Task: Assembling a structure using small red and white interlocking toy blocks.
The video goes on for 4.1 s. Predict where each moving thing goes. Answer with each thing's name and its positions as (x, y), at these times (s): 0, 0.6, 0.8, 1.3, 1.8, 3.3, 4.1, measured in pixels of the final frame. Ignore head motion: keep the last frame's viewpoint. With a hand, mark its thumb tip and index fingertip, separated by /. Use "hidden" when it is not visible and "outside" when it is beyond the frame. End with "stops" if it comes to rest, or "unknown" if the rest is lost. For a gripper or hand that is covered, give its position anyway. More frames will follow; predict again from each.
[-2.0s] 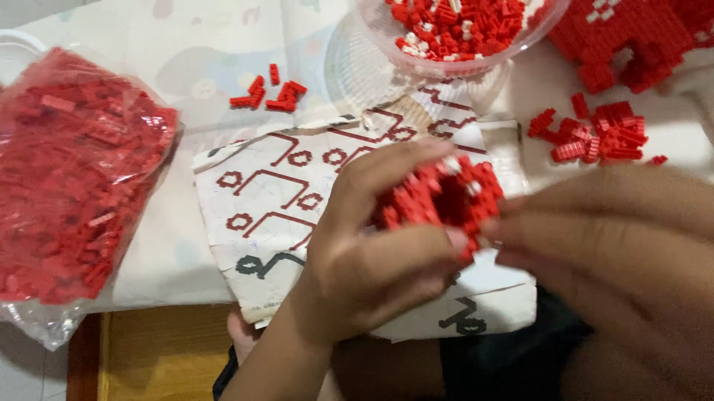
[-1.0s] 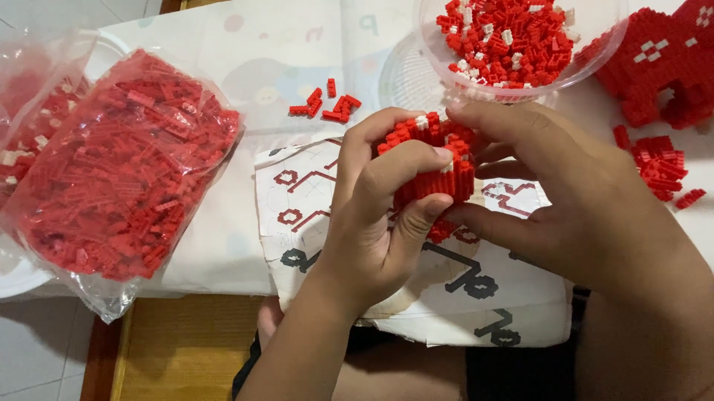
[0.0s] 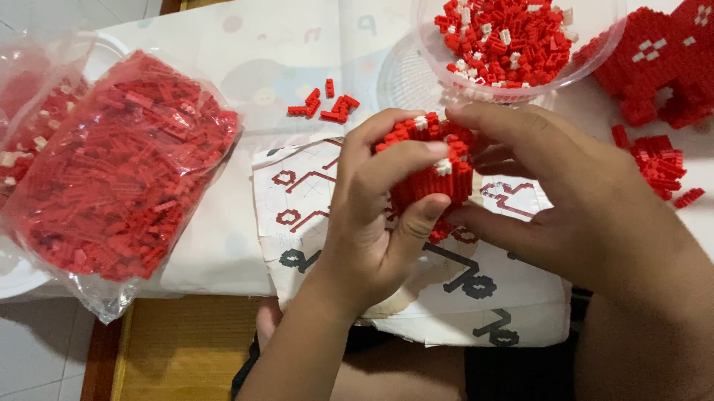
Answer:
hollow red and white block structure: (428, 170) (434, 174) (419, 168) (418, 172) (420, 189) (421, 202) (417, 198)
small red brick: hidden hidden hidden hidden hidden (537, 147) (508, 177)
left hand: (433, 195)/(428, 152) (429, 209)/(418, 180) (416, 208)/(404, 183) (413, 212)/(411, 196) (406, 230)/(393, 186) (414, 239)/(400, 199) (414, 244)/(395, 202)
right hand: (460, 215)/(455, 114) (545, 206)/(544, 190) (532, 218)/(514, 197) (515, 225)/(494, 207) (565, 137)/(565, 103) (526, 150)/(531, 115) (510, 179)/(516, 174)

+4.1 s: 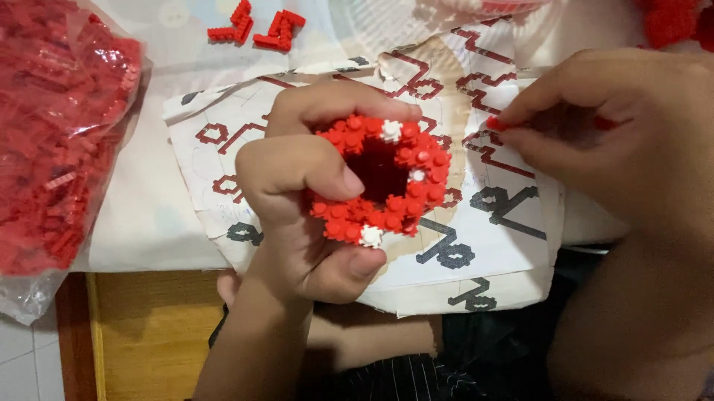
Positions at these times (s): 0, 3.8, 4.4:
hollow red and white block structure: (379, 180) (405, 179) (380, 153)
small red brick: (496, 124) (469, 176) (442, 144)
left hand: (375, 249)/(350, 185) (418, 244)/(427, 197) (379, 231)/(396, 165)
right hand: (499, 125)/(507, 120) (465, 258)/(465, 187) (426, 182)/(442, 152)

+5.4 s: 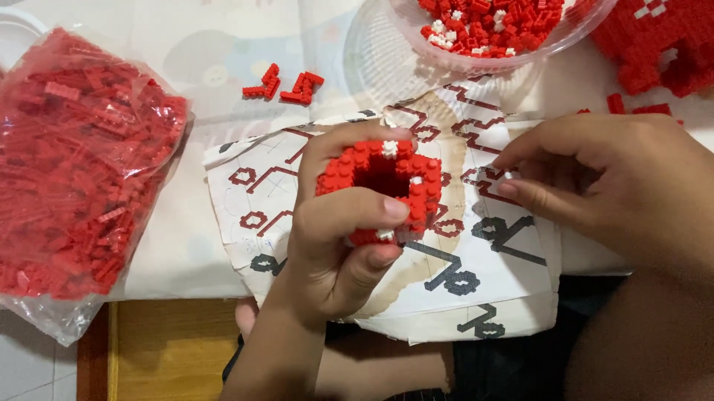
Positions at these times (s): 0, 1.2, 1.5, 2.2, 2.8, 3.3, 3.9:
left hand: (382, 245)/(400, 217) (380, 242)/(392, 202) (378, 251)/(393, 197) (378, 253)/(392, 199) (377, 258)/(392, 199) (375, 252)/(389, 199) (380, 253)/(388, 208)
right hand: (497, 192)/(500, 174) (599, 42)/(606, 40) outside/(473, 2) outside/(472, 2) (445, 3)/(439, 7) outside (488, 176)/(477, 163)

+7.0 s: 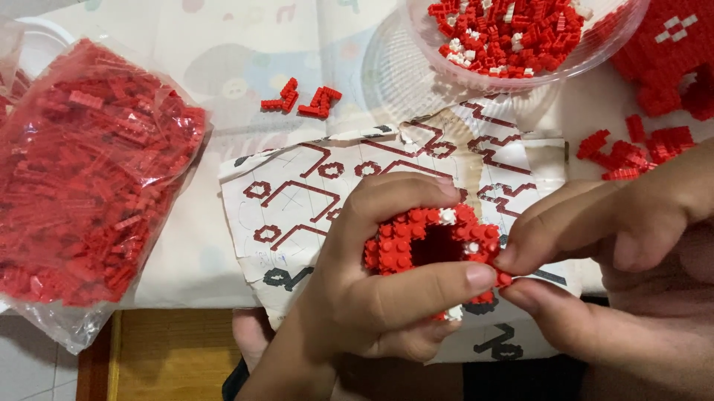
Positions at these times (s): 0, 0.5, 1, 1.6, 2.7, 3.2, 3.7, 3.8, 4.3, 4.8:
hollow red and white block structure: (435, 258) (438, 260) (439, 259) (431, 252) (397, 215) (396, 217) (394, 225) (393, 224) stops
left hand: (451, 315)/(480, 271) (448, 317)/(486, 276) (450, 315)/(488, 278) (443, 309)/(483, 277) (395, 267)/(402, 229) (396, 266)/(400, 228) (396, 275)/(422, 230) (391, 271)/(417, 230) (387, 269)/(406, 220) (387, 273)/(403, 219)

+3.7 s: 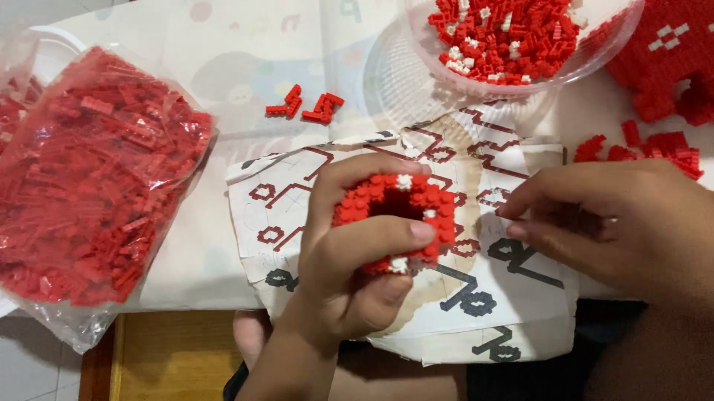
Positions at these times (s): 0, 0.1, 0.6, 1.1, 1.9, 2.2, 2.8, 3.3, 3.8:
hollow red and white block structure: (395, 223) (394, 222) (392, 218) (390, 220) (442, 252) (431, 232) (427, 244) (424, 255) (423, 257)
small red brick: hidden hidden hidden hidden hidden hidden hidden (543, 282) (466, 279)
left hand: (397, 270)/(422, 228) (392, 266)/(417, 228) (388, 264)/(406, 218) (388, 268)/(404, 217) (434, 309)/(450, 267) (397, 278)/(437, 251) (408, 309)/(403, 262) (431, 330)/(404, 277) (433, 332)/(408, 281)
right hand: (512, 229)/(511, 216) (512, 237)/(503, 216) (502, 251)/(465, 207) (505, 257)/(467, 208) (615, 162)/(614, 139) (655, 143)/(661, 130) (614, 137)/(631, 150) (560, 292)/(560, 261) (487, 302)/(476, 292)

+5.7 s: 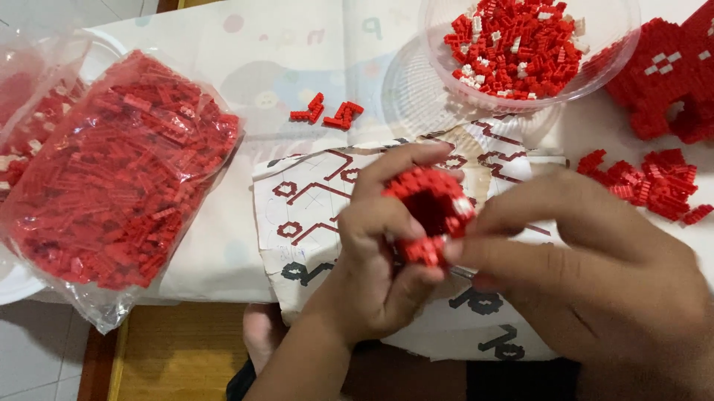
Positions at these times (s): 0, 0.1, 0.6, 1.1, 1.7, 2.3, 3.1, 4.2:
hollow red and white block structure: (430, 217) (428, 201) (432, 223) (433, 224) (434, 228) (432, 214) (430, 237) (393, 229)
left hand: (432, 267)/(414, 229) (427, 238)/(401, 192) (414, 221)/(409, 165) (417, 217)/(404, 168) (419, 221)/(397, 180) (434, 253)/(428, 235) (427, 278)/(415, 244) (364, 265)/(391, 182)

